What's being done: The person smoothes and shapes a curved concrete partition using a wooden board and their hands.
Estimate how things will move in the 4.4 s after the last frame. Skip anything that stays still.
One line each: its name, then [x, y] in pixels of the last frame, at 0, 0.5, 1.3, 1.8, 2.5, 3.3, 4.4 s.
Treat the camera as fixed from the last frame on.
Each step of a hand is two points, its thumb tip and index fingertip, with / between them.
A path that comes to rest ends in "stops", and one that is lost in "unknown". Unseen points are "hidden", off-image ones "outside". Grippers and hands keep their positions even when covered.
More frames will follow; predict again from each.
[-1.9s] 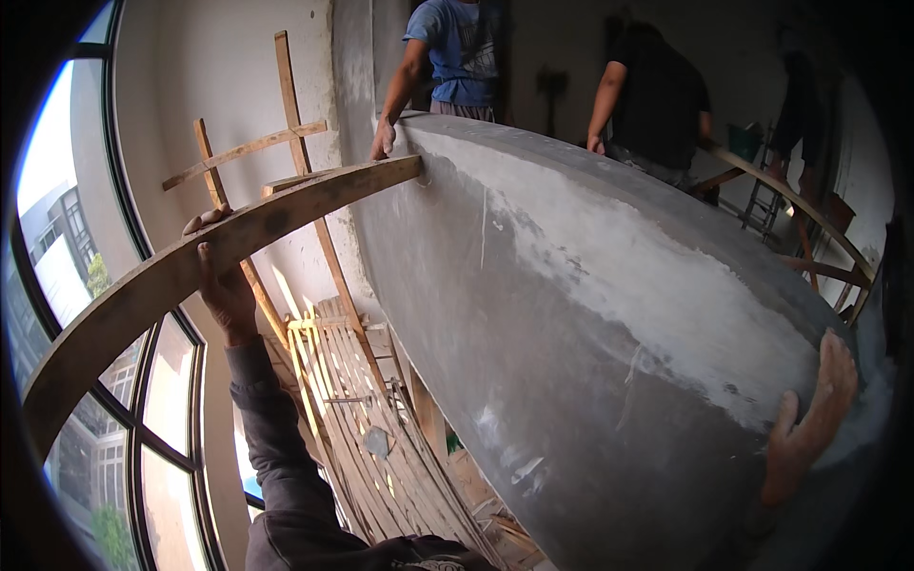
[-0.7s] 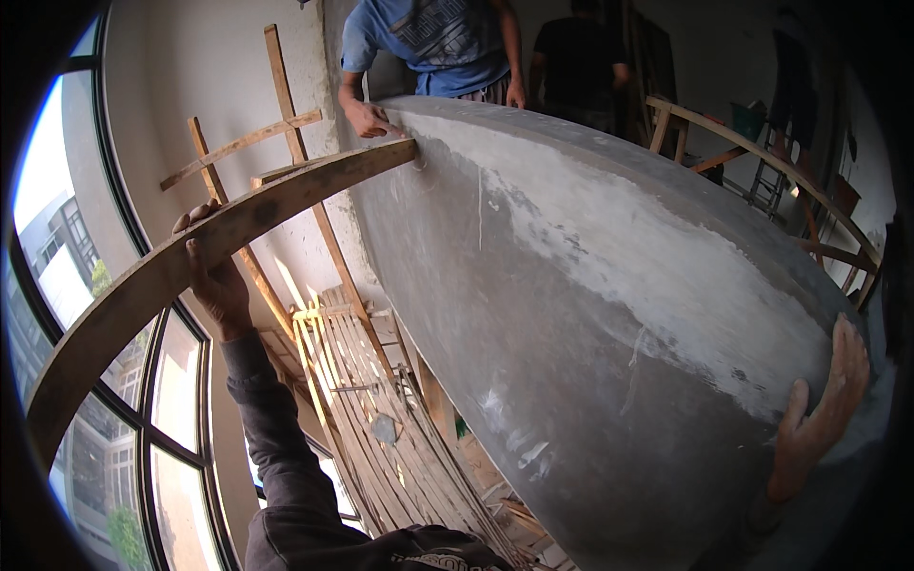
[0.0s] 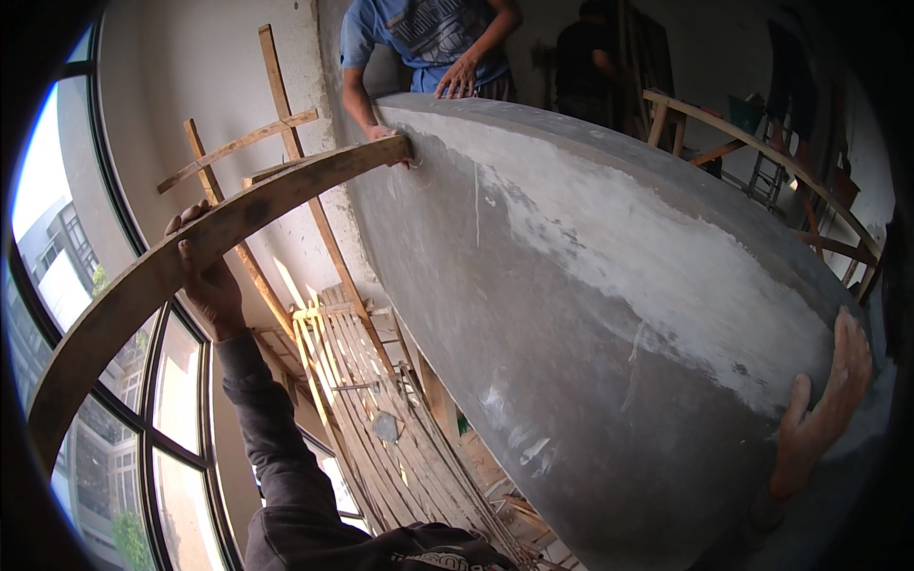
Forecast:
left hand: [182, 243]/[182, 211] [184, 244]/[183, 211] [188, 243]/[185, 213] [197, 240]/[191, 209] [208, 256]/[203, 234] [733, 189]/[701, 184] [753, 177]/[730, 169]

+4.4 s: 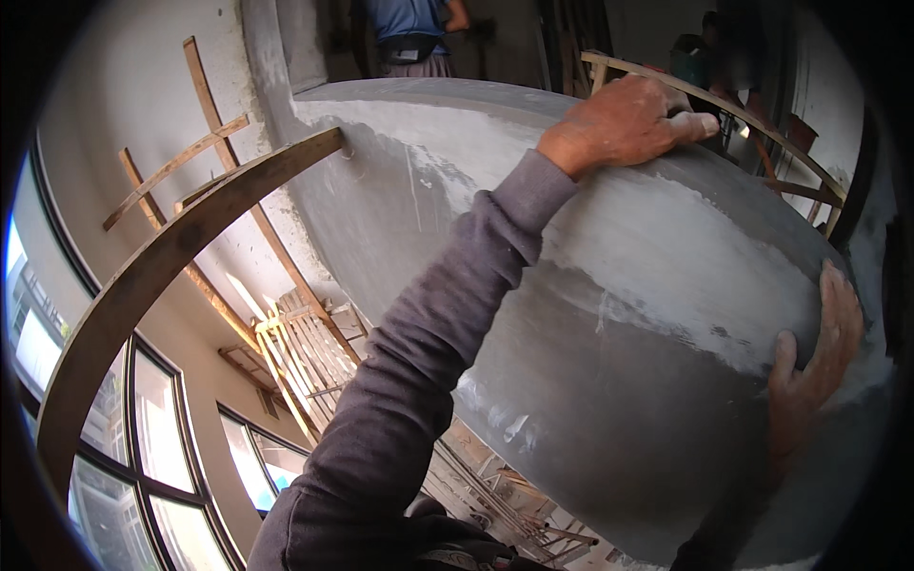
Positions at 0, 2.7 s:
left hand: [712, 127]/[683, 120] [731, 216]/[729, 180]
right hand: [802, 337]/[825, 275] outside

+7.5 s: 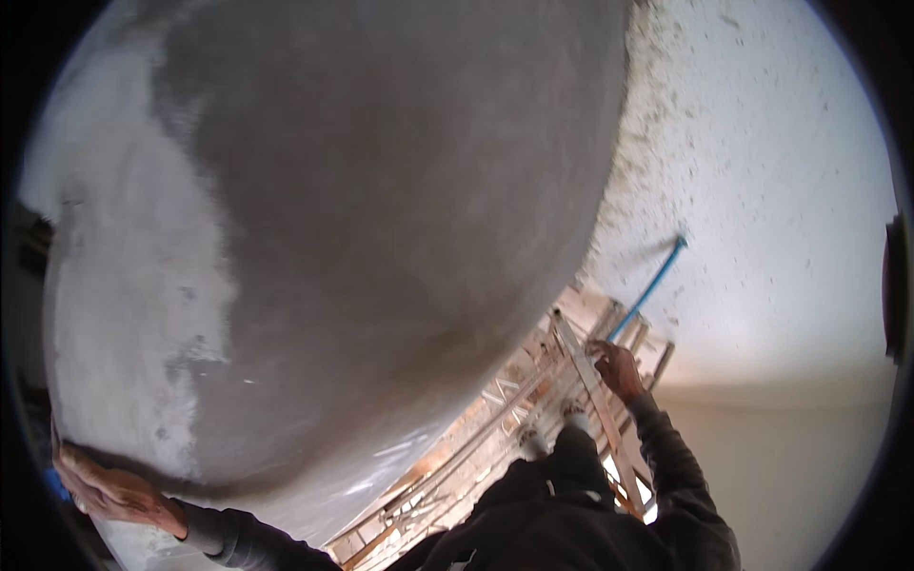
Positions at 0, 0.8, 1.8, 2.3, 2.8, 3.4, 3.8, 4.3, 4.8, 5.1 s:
left hand: [63, 454]/[50, 432] [71, 408]/[57, 396] [96, 441]/[65, 435] unknown

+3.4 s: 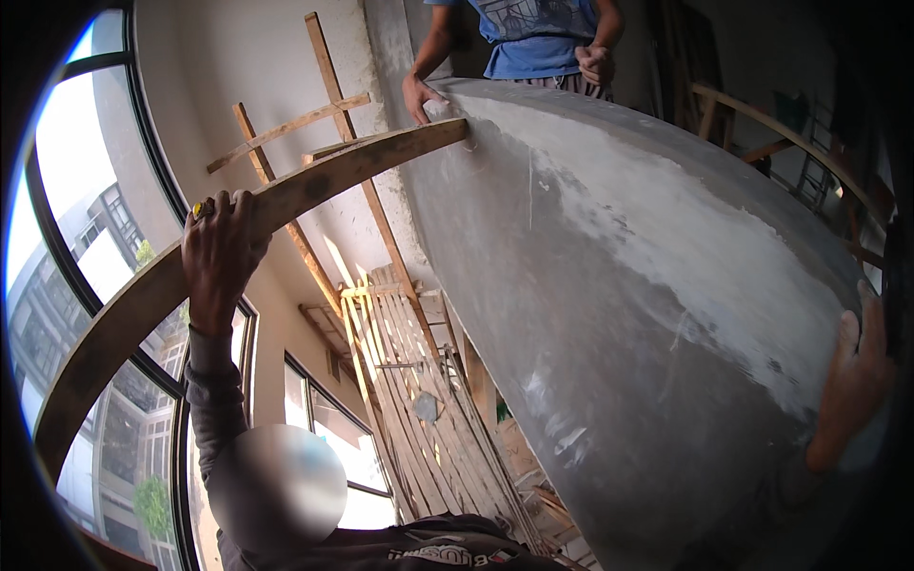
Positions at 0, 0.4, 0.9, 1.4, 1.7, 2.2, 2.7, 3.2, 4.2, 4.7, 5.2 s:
left hand: [257, 231]/[241, 205] [256, 228]/[241, 203] [256, 230]/[242, 203] [300, 275]/[288, 234] [420, 291]/[408, 261] [758, 192]/[737, 155] [806, 212]/[767, 190] [695, 142]/[679, 123] [646, 154]/[646, 131] stops
right hand: [858, 314]/[869, 284] [858, 316]/[870, 288] [853, 314]/[867, 285] [850, 313]/[864, 284] [848, 314]/[863, 283] [834, 312]/[858, 291] [828, 319]/[857, 295] [839, 323]/[860, 297] [842, 322]/[862, 303] [848, 328]/[864, 301] [845, 330]/[864, 301]

